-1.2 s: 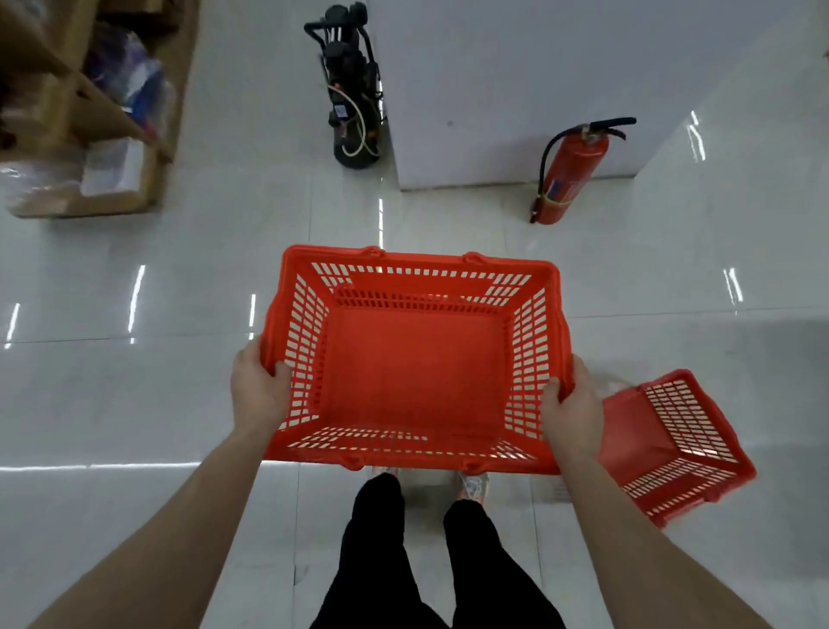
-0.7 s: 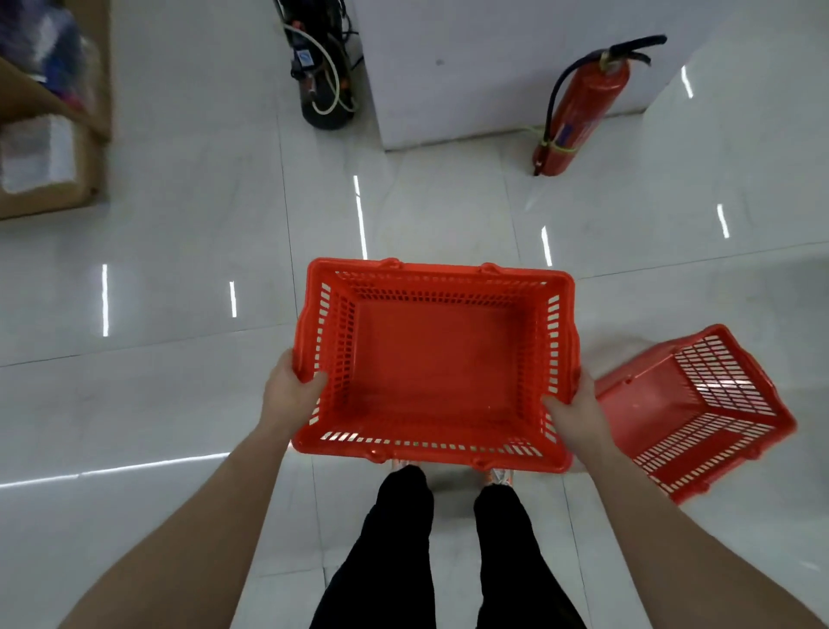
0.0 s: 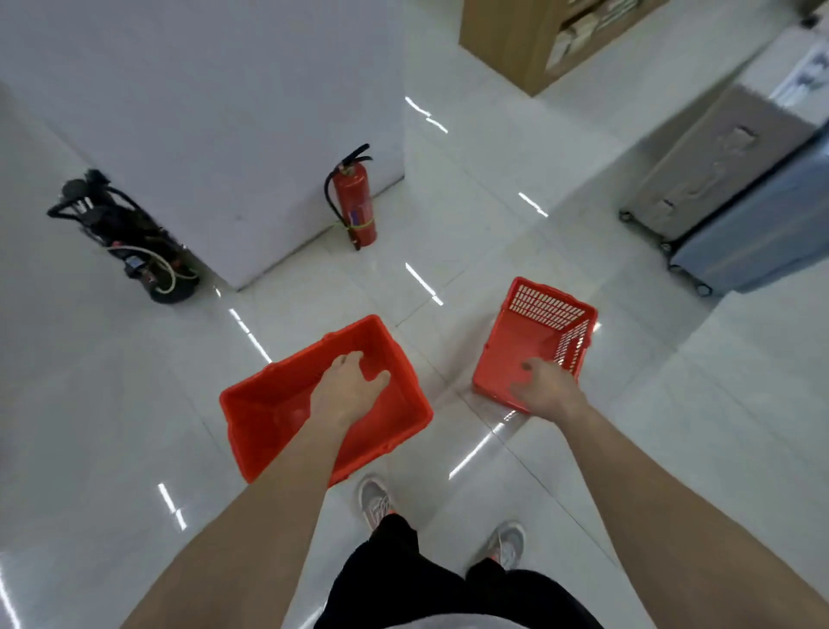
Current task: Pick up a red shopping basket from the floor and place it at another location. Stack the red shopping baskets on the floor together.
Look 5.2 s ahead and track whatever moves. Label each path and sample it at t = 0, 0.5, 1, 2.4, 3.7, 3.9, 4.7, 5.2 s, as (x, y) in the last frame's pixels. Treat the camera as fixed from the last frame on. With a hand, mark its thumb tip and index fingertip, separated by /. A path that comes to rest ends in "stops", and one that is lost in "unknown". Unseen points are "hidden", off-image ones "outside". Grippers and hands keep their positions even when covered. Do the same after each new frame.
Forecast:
red shopping basket: (535, 345) (535, 345) (535, 345) (540, 251) (343, 358) (325, 375) (326, 403) (332, 404)
left hand: (387, 370)/(358, 351) (587, 384)/(539, 352) (561, 326)/(528, 309) (490, 274)/(493, 277) (390, 436)/(388, 437) (369, 446)/(368, 450) (349, 458)/(344, 477) (329, 476)/(286, 490)
right hand: (504, 385)/(521, 372) (768, 440)/(783, 424) (685, 373)/(696, 365) (600, 232)/(595, 235) (317, 259)/(303, 270) (295, 291)/(284, 299) (325, 336)/(323, 326) (412, 348)/(420, 312)

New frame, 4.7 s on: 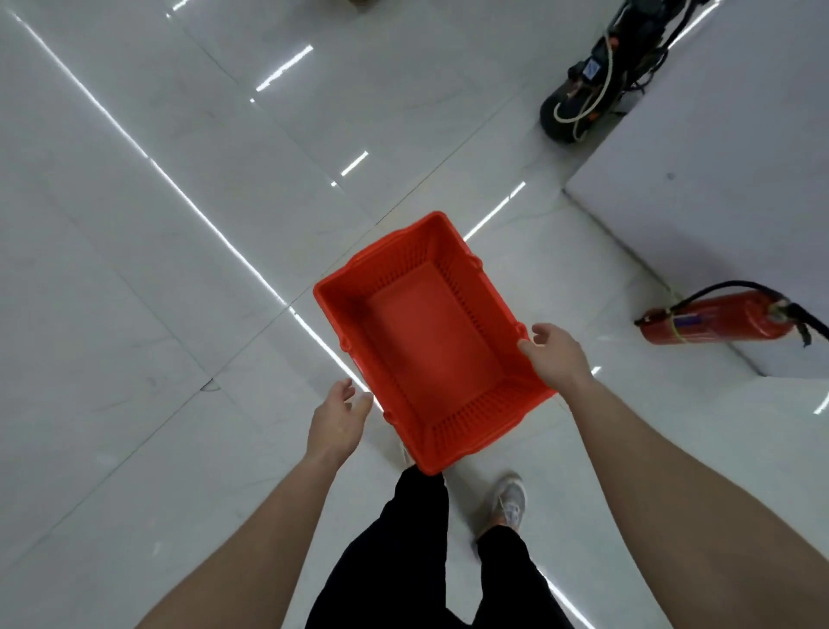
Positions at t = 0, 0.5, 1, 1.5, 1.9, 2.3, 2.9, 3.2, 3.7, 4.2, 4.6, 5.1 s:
red shopping basket: (434, 340) (433, 345) (433, 345) (425, 346) (436, 339) (485, 317) (577, 276) (630, 253) (689, 211) (656, 238) stops
stack of red shopping baskets: (434, 348) (434, 348) (434, 348) (438, 340) (447, 334) (490, 313) (570, 280) (614, 260) (653, 230) (635, 246) stops
left hand: (368, 390)/(350, 379) (343, 377)/(330, 323) (301, 360)/(288, 291) (332, 330)/(334, 289) (351, 333)/(341, 274) (403, 309)/(392, 252) (500, 261)/(491, 205) (554, 252)/(535, 196) (611, 203)/(589, 152) (579, 240)/(559, 186) (557, 245)/(545, 197) (534, 260)/(528, 219)
right hand: (519, 340)/(531, 331) (512, 474)/(566, 472) (415, 501)/(460, 514) (402, 431)/(451, 461) (412, 426)/(466, 451) (468, 402)/(523, 425) (564, 355)/(619, 378) (632, 334)/(690, 347) (704, 285)/(757, 298) (658, 320)/(713, 334) (633, 331)/(687, 347) (608, 330)/(651, 346)

